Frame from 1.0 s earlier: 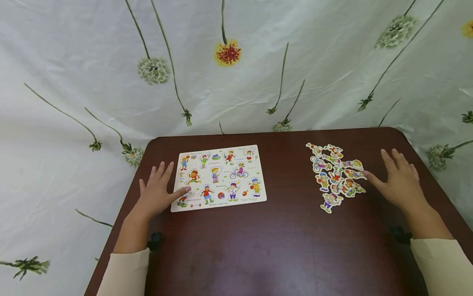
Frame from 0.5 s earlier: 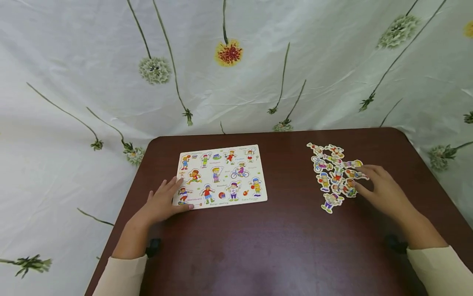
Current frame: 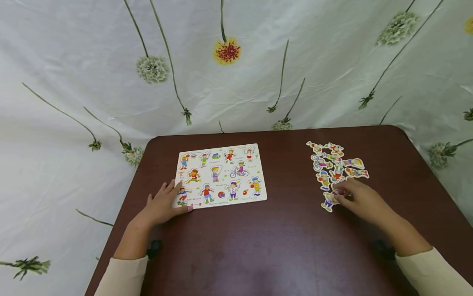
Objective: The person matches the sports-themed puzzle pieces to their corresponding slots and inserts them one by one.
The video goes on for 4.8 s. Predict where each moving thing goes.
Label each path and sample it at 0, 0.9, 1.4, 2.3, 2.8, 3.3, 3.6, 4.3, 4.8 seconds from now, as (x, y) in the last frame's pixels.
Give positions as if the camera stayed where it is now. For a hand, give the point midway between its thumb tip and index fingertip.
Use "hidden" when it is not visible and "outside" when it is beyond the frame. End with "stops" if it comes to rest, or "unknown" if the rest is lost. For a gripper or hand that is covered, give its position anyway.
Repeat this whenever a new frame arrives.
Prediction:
sports puzzle board: (220, 176) (240, 173) (259, 174) (272, 171) stops
purple-capped ball player puzzle piece: (330, 201) (328, 201) (314, 194) (286, 187) stops
left hand: (179, 194) (198, 189) (216, 187) (228, 186) stops
right hand: (324, 193) (316, 199) (303, 192) (279, 185) (274, 187) (275, 187) (276, 187) (312, 172) (329, 180)

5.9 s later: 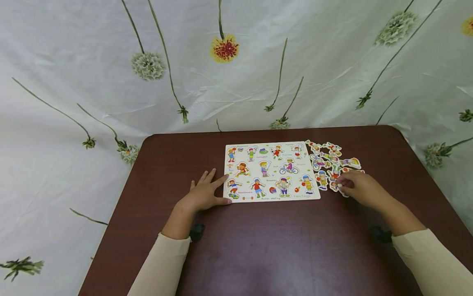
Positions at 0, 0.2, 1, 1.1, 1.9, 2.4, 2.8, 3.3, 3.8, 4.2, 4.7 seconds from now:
skateboarder puzzle piece: (338, 187) (340, 187) (281, 186) (273, 186) (233, 189) stops
right hand: (328, 186) (324, 185) (270, 182) (260, 183) (224, 184) (223, 186) (223, 187) (227, 178) (262, 159) (302, 160) (311, 173)

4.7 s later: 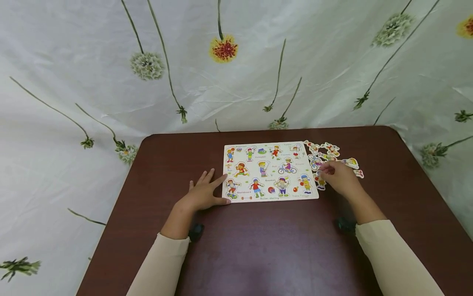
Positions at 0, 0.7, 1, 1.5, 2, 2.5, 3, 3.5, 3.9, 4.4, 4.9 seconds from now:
table tennis player puzzle piece: (320, 181) (320, 179) (316, 176) (307, 182) stops
right hand: (310, 173) (310, 177) (307, 176) (298, 180) (295, 183) (295, 183) (298, 178) (330, 169) (338, 182) (338, 185) (334, 181)

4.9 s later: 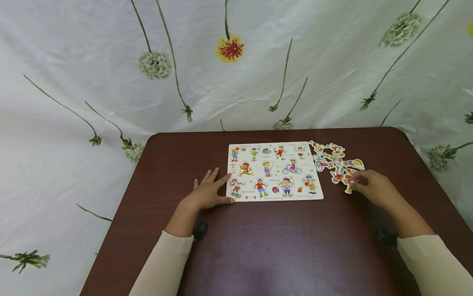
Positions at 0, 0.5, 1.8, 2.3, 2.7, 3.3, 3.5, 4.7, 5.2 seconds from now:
runner puzzle piece: (350, 183) (315, 173) (246, 169) stops
red-shirted roller skater puzzle piece: (338, 173) (338, 173) (338, 173) (338, 173) (338, 173) hidden hidden (338, 174) (325, 169)
right hand: (339, 182) (305, 173) (235, 169) (236, 168) (249, 157) (297, 151) (311, 152) (328, 174) (317, 172)

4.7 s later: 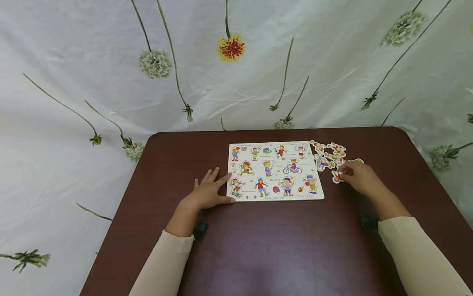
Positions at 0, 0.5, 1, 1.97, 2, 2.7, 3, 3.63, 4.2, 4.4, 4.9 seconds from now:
red-shirted roller skater puzzle piece: (338, 174) (326, 168) (297, 171) (261, 185) stops
right hand: (329, 174) (318, 171) (290, 174) (252, 187) (251, 187) (251, 188) (254, 183) (300, 157) (343, 156) (349, 162) (349, 174)

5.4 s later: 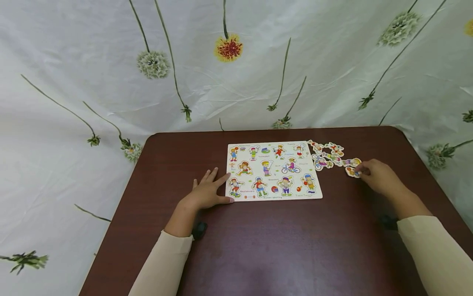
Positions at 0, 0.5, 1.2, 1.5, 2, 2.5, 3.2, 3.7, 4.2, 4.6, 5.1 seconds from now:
basketball player puzzle piece: (355, 171) (337, 163) (275, 155) (248, 149) (233, 152) stops
right hand: (347, 174) (325, 167) (264, 156) (238, 152) (224, 152) (223, 154) (224, 149) (243, 133) (286, 130) (308, 137) (311, 154)

